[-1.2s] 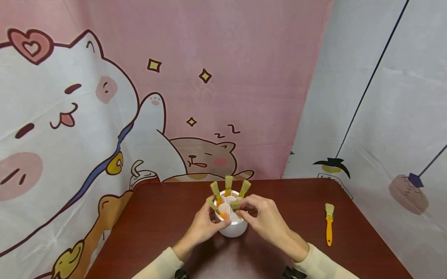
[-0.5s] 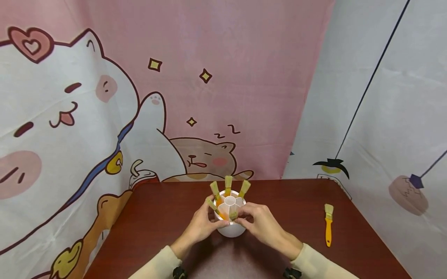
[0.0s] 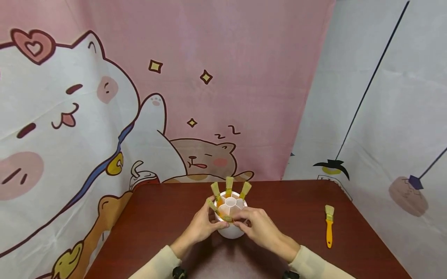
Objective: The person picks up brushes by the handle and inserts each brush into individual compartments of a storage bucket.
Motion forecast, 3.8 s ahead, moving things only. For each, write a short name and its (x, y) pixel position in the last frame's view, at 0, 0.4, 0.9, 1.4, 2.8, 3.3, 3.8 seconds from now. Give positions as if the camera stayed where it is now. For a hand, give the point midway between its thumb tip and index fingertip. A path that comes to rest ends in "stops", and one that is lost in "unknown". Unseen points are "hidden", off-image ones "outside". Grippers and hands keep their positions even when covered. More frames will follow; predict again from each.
orange-handled paintbrush: (231, 220) (231, 218) (220, 215) stops
right hand: (237, 223) (242, 223) (263, 219) (290, 213) (334, 219) (336, 225) (334, 223)

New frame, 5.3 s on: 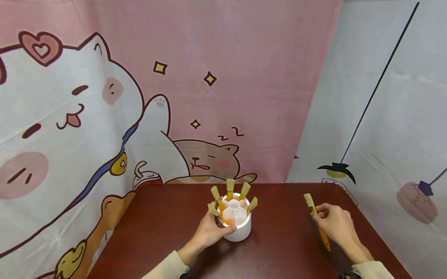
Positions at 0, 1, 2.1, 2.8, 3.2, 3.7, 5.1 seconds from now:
orange-handled paintbrush: (318, 222) (298, 217) (279, 215) (267, 214) (261, 213) (255, 213) (243, 211)
right hand: (319, 213) (300, 213) (282, 212) (270, 213) (265, 213) (259, 214) (245, 214)

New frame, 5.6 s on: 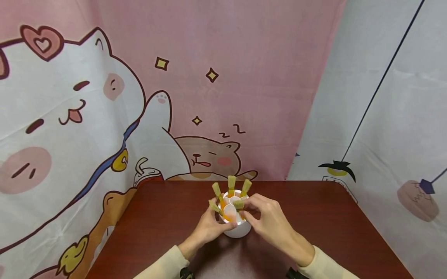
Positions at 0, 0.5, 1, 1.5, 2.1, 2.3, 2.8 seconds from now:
orange-handled paintbrush: (243, 208) (240, 212) (239, 216) stops

